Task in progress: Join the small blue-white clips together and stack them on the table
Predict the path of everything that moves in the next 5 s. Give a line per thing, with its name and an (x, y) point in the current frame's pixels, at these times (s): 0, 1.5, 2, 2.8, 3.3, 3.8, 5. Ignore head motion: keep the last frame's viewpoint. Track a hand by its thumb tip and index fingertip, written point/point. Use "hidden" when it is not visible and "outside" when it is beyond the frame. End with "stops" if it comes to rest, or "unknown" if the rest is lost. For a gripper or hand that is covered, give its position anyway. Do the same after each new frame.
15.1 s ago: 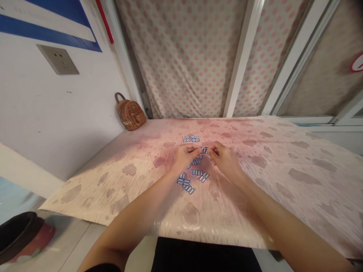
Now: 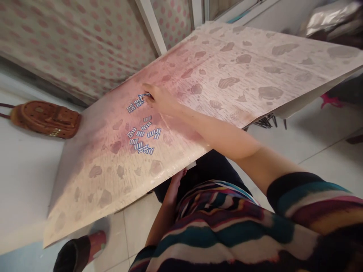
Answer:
blue-white striped clip stack: hidden hidden (123, 104) (121, 114) (124, 114) (128, 115) (133, 114)
blue-white striped clip: hidden hidden (142, 121) (147, 120) (146, 119) (142, 112) (136, 113)
left hand: (188, 166)/(190, 167) (201, 183)/(205, 185) (126, 105)/(129, 106) (120, 116)/(123, 115) (123, 116)/(126, 115) (126, 116)/(129, 115) (133, 113)/(136, 113)
right hand: (146, 97)/(145, 98) (148, 100)/(148, 101) (145, 104)/(148, 107) (151, 113)/(149, 114) (152, 117)/(151, 117) (149, 111)/(150, 115) (141, 111)/(146, 116)

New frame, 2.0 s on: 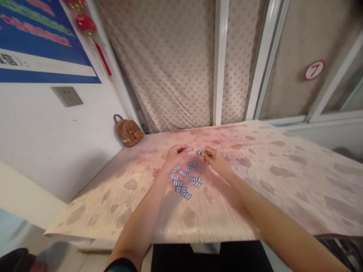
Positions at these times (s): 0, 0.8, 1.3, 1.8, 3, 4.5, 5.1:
blue-white striped clip stack: (191, 148) (177, 152) (179, 153) (183, 155) (188, 157) (189, 159) (182, 152)
blue-white striped clip: (192, 164) (192, 164) (191, 163) (194, 157) (191, 157) (190, 159) (182, 152)
left hand: (191, 149)/(191, 150) (177, 152)/(179, 153) (179, 153)/(181, 153) (181, 154)/(183, 155) (190, 155)/(190, 156) (190, 158)/(189, 158) (178, 154)/(177, 155)
right hand: (202, 154)/(202, 157) (197, 161)/(196, 161) (196, 164)/(195, 163) (199, 159)/(198, 163) (195, 157)/(197, 162) (195, 157)/(197, 163) (199, 155)/(199, 160)

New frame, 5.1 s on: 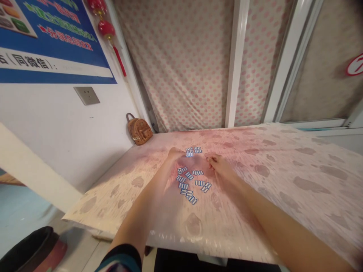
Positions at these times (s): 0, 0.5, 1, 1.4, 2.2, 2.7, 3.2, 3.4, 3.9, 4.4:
blue-white striped clip: (198, 173) (198, 173) (198, 173) (198, 172) (201, 158) (201, 160) (200, 160) (200, 160) (201, 160) (204, 157)
left hand: (186, 156)/(185, 156) (190, 156)/(186, 155) (185, 156)/(183, 156) (197, 176)/(194, 171) (199, 158)/(198, 161) (202, 159)/(201, 162) (202, 159)/(200, 163) (199, 158)/(197, 161) (199, 164)/(197, 166) (197, 176)/(199, 172)

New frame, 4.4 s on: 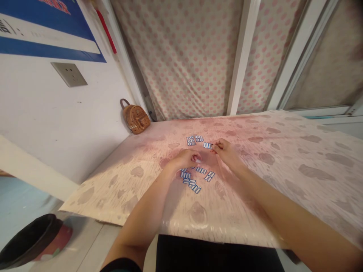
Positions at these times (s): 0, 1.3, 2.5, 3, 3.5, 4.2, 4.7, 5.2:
blue-white striped clip: hidden hidden (187, 158) (201, 151) (203, 147) (203, 148) (204, 146) (206, 145)
left hand: (199, 165)/(201, 161) (206, 144)/(206, 146) (188, 158)/(186, 157) (203, 152)/(200, 153) (203, 146)/(201, 147) (205, 147)/(202, 149) (202, 146)/(200, 148) (185, 156)/(184, 154)
right hand: (211, 145)/(214, 146) (210, 146)/(212, 148) (211, 146)/(211, 148) (206, 149)/(208, 151) (208, 147)/(211, 150) (207, 148)/(208, 148) (206, 151)/(202, 145) (210, 146)/(210, 148)

